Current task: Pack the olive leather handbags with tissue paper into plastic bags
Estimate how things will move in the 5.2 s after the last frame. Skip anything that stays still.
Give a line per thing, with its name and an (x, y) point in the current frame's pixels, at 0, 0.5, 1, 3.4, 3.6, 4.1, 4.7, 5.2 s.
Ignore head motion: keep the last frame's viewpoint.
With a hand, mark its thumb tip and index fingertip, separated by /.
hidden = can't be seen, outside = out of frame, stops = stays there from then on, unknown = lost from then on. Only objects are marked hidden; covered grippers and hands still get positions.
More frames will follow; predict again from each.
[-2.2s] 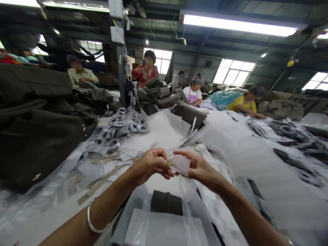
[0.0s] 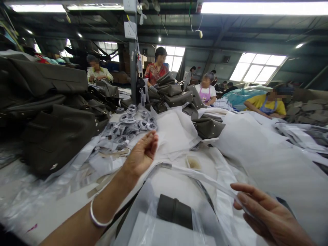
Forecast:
long clear plastic sleeve: (215, 183) (233, 165) hidden hidden hidden hidden hidden hidden
brown hang tag with string: hidden hidden hidden hidden hidden hidden (121, 185) (109, 159)
left hand: (153, 135)/(152, 132) (82, 181)/(86, 179) (70, 197)/(83, 181) (121, 139)/(121, 140) (121, 135)/(122, 137) (118, 153)/(123, 146) (131, 170)/(126, 171) (114, 142)/(113, 144)
right hand: (237, 193)/(232, 189) (244, 172)/(245, 168) (167, 205)/(164, 181) (142, 208)/(140, 190) (143, 208)/(141, 190) (141, 207)/(141, 190) (141, 207)/(143, 189) (147, 189)/(148, 176)

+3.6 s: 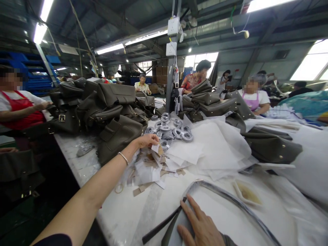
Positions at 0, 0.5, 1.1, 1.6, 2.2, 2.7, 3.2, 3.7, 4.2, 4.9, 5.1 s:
brown hang tag with string: hidden hidden (160, 190) (154, 162) (153, 170) (176, 195) (180, 196) (186, 188) (203, 223) outside outside
left hand: (160, 141)/(160, 142) (159, 157)/(162, 152) (170, 178)/(165, 178) (160, 147)/(158, 149) (165, 143)/(165, 147) (181, 165)/(189, 162) (189, 194)/(191, 188) (185, 171)/(187, 182) (164, 164)/(166, 154) (189, 200)/(187, 204) (183, 189)/(183, 197)
right hand: (183, 226)/(180, 203) (183, 224)/(181, 203) (183, 224)/(183, 203) (191, 206)/(190, 190) (175, 174)/(179, 165) (178, 157)/(181, 156) (206, 159)/(206, 158) (184, 186)/(188, 182) (206, 224)/(209, 221) outside outside

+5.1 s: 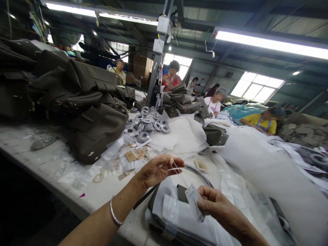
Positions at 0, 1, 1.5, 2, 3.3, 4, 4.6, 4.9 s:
brown hang tag with string: (195, 202) (195, 212) (194, 206) (193, 201) hidden (191, 202) outside hidden
left hand: (172, 160)/(172, 165) (193, 212)/(196, 224) unknown
right hand: (198, 202)/(198, 203) (196, 192)/(195, 206) unknown

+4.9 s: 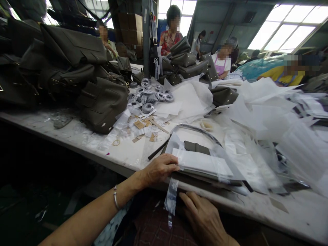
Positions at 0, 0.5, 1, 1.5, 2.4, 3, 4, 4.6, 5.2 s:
brown hang tag with string: hidden hidden hidden hidden hidden hidden (199, 161) (189, 141) (197, 139)
strip of clear tape: (171, 197) (176, 190) (181, 185) (180, 156) (179, 157) (180, 156) hidden hidden hidden
left hand: (174, 170)/(179, 171) (175, 169)/(180, 171) (175, 169)/(180, 169) (178, 163)/(177, 168) (175, 160)/(179, 159) (181, 162)/(181, 163) (199, 147)/(197, 154) (191, 135)/(187, 139) (171, 132)/(173, 130)
right hand: (188, 206)/(180, 199) (183, 192)/(176, 194) (187, 191)/(180, 190) (183, 159)/(182, 159) (183, 152)/(182, 147) (182, 144)/(184, 146) (203, 126)/(196, 131) (192, 139)/(195, 147) (181, 137)/(183, 135)

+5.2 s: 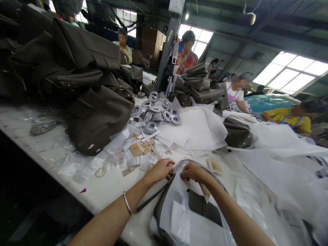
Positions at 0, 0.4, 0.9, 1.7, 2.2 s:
brown hang tag with string: (205, 190) (196, 186) (184, 181) (169, 168) (171, 170)
left hand: (172, 168)/(175, 165) (173, 170)/(177, 170) (168, 166)/(168, 166) (172, 158)/(170, 161) (172, 164)/(172, 159)
right hand: (183, 178)/(187, 178) (173, 169)/(179, 174) (181, 181)/(180, 174) (170, 165)/(171, 164) (171, 163)/(175, 165)

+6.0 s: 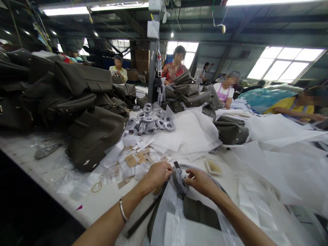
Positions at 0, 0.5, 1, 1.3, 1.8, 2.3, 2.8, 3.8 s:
coiled strap in plastic wrap: (180, 181) (186, 178) (186, 177) (185, 175) (186, 177) stops
brown cardboard strip: hidden (157, 168) (157, 168) (157, 168) (159, 164) (157, 152) (172, 160) (205, 162)
left hand: (170, 173)/(173, 174) (148, 155)/(151, 156) (142, 155)/(145, 152) (153, 164)/(157, 163) (151, 161)/(152, 162) (149, 154)/(150, 156) (168, 159)/(165, 169) (183, 163)/(182, 161)
right hand: (186, 179)/(184, 175) (190, 170)/(183, 161) (189, 170)/(179, 162) (186, 169)/(179, 160) (187, 170)/(181, 167) (178, 172)/(174, 169) (168, 169)/(167, 161) (195, 168)/(197, 167)

